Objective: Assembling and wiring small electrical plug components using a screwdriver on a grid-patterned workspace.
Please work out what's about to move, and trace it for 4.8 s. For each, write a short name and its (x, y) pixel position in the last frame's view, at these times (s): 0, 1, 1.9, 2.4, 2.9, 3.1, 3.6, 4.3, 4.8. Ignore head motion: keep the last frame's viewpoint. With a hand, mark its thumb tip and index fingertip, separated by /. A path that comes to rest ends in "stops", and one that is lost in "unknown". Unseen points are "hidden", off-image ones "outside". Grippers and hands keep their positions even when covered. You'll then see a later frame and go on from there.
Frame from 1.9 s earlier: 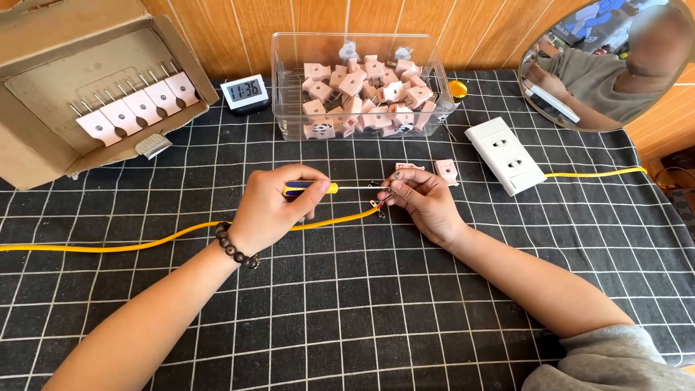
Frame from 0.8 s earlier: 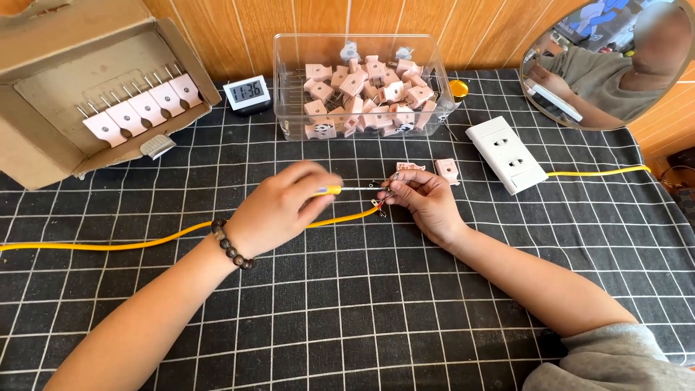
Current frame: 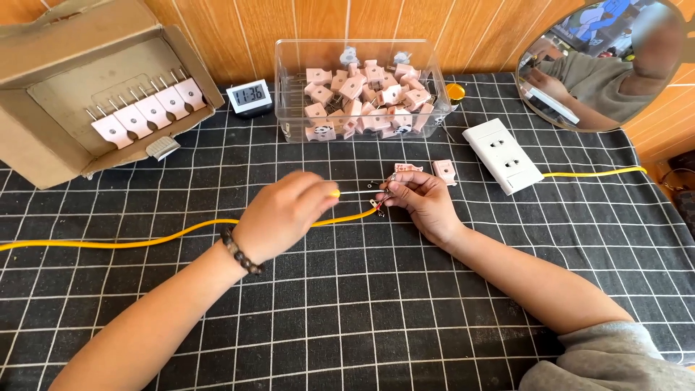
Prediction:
yellow-handled screwdriver: (336, 193) (330, 206) (343, 230) (332, 213) (337, 221) (336, 222) (335, 219) (333, 220) (331, 215)
left hand: (329, 200)/(335, 192) (345, 215)/(335, 199) (338, 231)/(342, 220) (329, 217)/(332, 208) (330, 224)/(335, 214) (331, 225)/(336, 215) (332, 223)/(338, 213) (331, 224)/(336, 214) (330, 219)/(334, 209)
right hand: (389, 183)/(387, 180) (393, 181)/(390, 179) (391, 187)/(384, 184) (389, 188)/(386, 197) (389, 191)/(384, 198) (390, 188)/(378, 198) (391, 192)/(381, 198) (389, 198)/(383, 205) (388, 196)/(385, 202)

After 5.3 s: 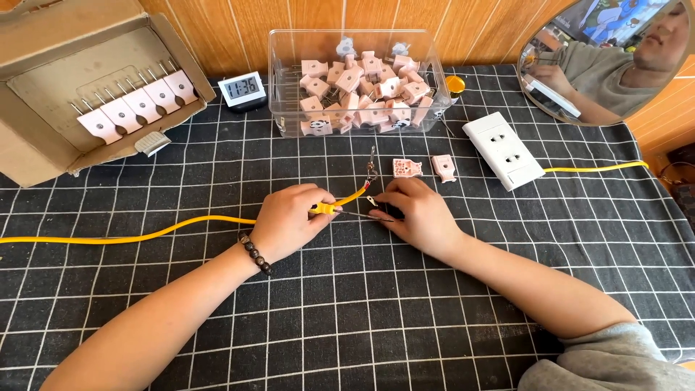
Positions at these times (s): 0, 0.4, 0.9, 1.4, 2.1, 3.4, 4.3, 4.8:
yellow-handled screwdriver: (327, 209) (331, 216) (338, 232) (339, 235) (338, 230) (341, 186) (329, 193) (346, 198)
metal plug pin: (371, 164) (376, 173) (382, 176) stops
metal plug pin: (372, 202) (379, 187) (388, 183) (388, 183) (388, 189) stops
left hand: (330, 215)/(334, 205) (331, 221)/(337, 212) (342, 229)/(343, 224) (343, 230)/(343, 228) (340, 229)/(344, 226) (329, 190)/(338, 178) (329, 195)/(331, 192) (327, 207)/(337, 200)
right hand: (373, 211)/(378, 201) (383, 196)/(382, 190) (396, 177)/(391, 175) (399, 175)/(393, 173) (393, 182)/(386, 183) stops

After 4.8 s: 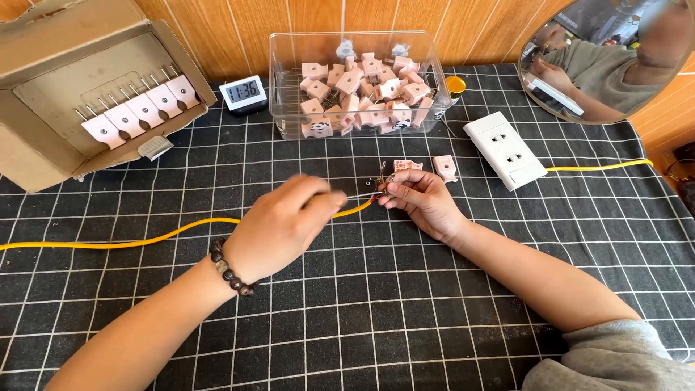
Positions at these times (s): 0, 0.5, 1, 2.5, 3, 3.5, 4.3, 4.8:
yellow-handled screwdriver: (343, 200) (342, 204) (338, 208) (300, 182) stops
yellow electrical cable: (202, 222) (200, 223) (199, 224) (198, 224) (204, 239) stops
pink plug base shell with ribbed interior: (407, 165) (407, 165) (407, 165) (407, 165) (407, 165) (405, 175) (401, 193) (373, 198)
metal plug pin: (381, 178) (381, 179) (381, 181) (381, 178) (371, 176) (373, 179) (354, 159) (351, 160)
metal plug pin: (387, 190) (385, 192) (385, 193) (385, 190) (371, 183) (374, 189) (355, 168) (351, 168)
left hand: (328, 209)/(338, 201) (333, 211)/(328, 196) (333, 219)/(332, 207) (332, 206)/(336, 196) (351, 224)/(356, 221) (352, 226)/(357, 223) (346, 212)/(358, 200) (342, 214)/(351, 193)
right hand: (392, 186)/(389, 183) (391, 186)/(388, 184) (389, 189)/(387, 187) (387, 197)/(386, 193) (436, 158)/(432, 143) (401, 191)/(394, 165) (389, 198)/(382, 187) (358, 205)/(353, 188)

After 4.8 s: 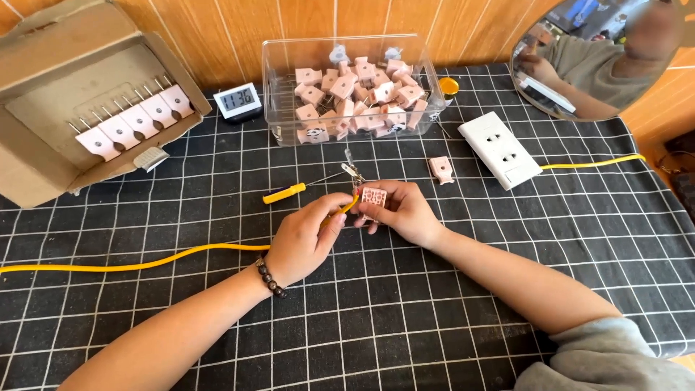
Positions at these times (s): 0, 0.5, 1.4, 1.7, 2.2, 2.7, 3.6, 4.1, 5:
yellow electrical cable: (202, 248) (206, 246) (204, 253) (203, 253) (203, 253) (202, 259) (200, 262) (199, 268) (199, 270)
pink plug base shell with ribbed interior: (372, 201) (373, 189) (372, 188) (372, 187) (373, 192) (372, 191) (362, 209) (360, 218) (360, 219)
metal plug pin: (350, 164) (371, 168) (373, 178) (375, 178) (379, 180) (382, 179) (367, 191) (361, 200) (360, 201)
metal plug pin: (351, 172) (370, 178) (369, 183) (368, 182) (368, 181) (368, 177) (353, 197) (345, 202) (348, 204)
left hand: (343, 218)/(351, 196) (342, 217)/(358, 204) (334, 222)/(358, 207) (335, 222)/(359, 208) (336, 225)/(359, 210) (338, 236)/(360, 215) (344, 209)/(349, 194) (349, 205)/(349, 191) (353, 203)/(354, 195)
right hand: (359, 208)/(353, 192) (367, 201)/(358, 174) (366, 200)/(360, 170) (364, 197)/(361, 175) (369, 191)/(358, 181) (370, 185)/(359, 173) (357, 201)/(346, 196) (349, 211)/(337, 209) (350, 217)/(337, 213)

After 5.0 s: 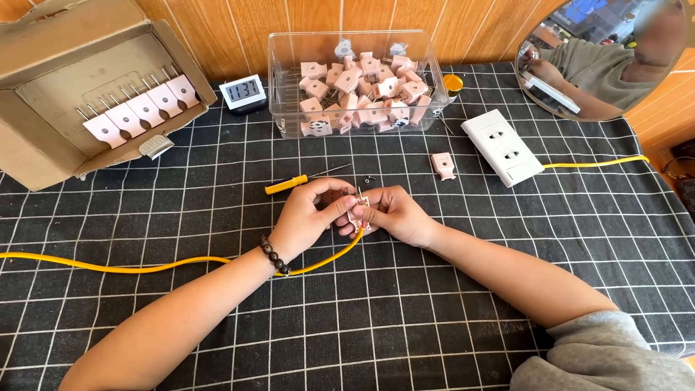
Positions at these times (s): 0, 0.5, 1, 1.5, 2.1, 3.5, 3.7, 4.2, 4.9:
yellow electrical cable: (199, 258) (199, 259) (147, 270) (166, 267) (276, 264) (206, 243) (206, 243) (202, 249) (195, 245)
pink plug base shell with ribbed interior: (359, 213) (359, 215) (361, 219) (363, 222) (363, 215) (372, 195) (372, 197) (362, 217) (350, 275)
pink plug cover with center hole: (443, 164) (443, 164) (443, 164) (445, 172) (452, 156) (367, 192) (367, 194) (362, 212) (350, 272)
left hand: (353, 197)/(354, 190) (352, 200)/(352, 188) (409, 190)/(415, 178) (439, 181)/(443, 163) (446, 167)/(458, 143) (360, 214)/(371, 202) (355, 209)/(370, 200) (332, 176)/(337, 160) (355, 214)/(376, 197)
right hand: (349, 210)/(337, 206) (348, 214)/(337, 209) (350, 213)/(344, 208) (353, 214)/(344, 211) (357, 206)/(349, 211) (367, 205)/(352, 189) (363, 207)/(353, 192) (354, 226)/(344, 215) (351, 275)/(333, 263)

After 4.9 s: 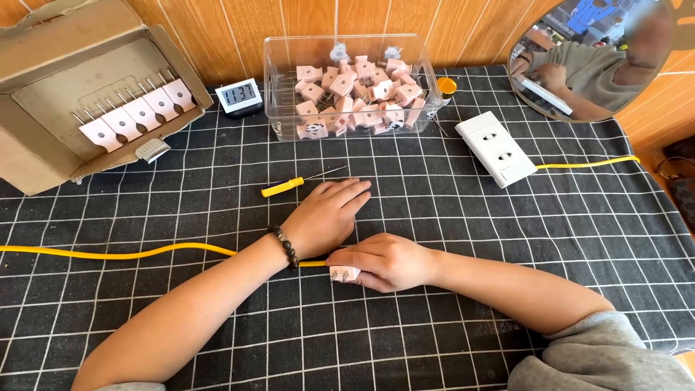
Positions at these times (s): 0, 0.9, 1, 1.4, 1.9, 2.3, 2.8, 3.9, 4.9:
pink plug base shell with ribbed interior: (344, 275) (346, 270) (346, 269) (348, 237) (361, 198) (358, 201) (348, 183) (357, 198) (359, 199)
pink plug cover with center hole: (344, 272) (345, 267) (345, 266) (347, 233) (358, 196) (355, 198) (339, 181) (349, 197) (350, 197)
left hand: (350, 214)/(370, 197) (340, 208)/(346, 205) (339, 207)/(345, 204) (329, 201)/(331, 196) (349, 203)/(351, 199) (353, 209)/(351, 175) (342, 184)/(341, 161) (350, 202)/(350, 179) (350, 198)/(351, 176)
right hand: (346, 275)/(328, 262) (342, 276)/(329, 261) (344, 275)/(331, 260) (342, 250)/(332, 233) (348, 208)/(344, 189) (346, 220)/(347, 177) (334, 239)/(336, 209) (366, 194)/(356, 201) (364, 194)/(352, 193)

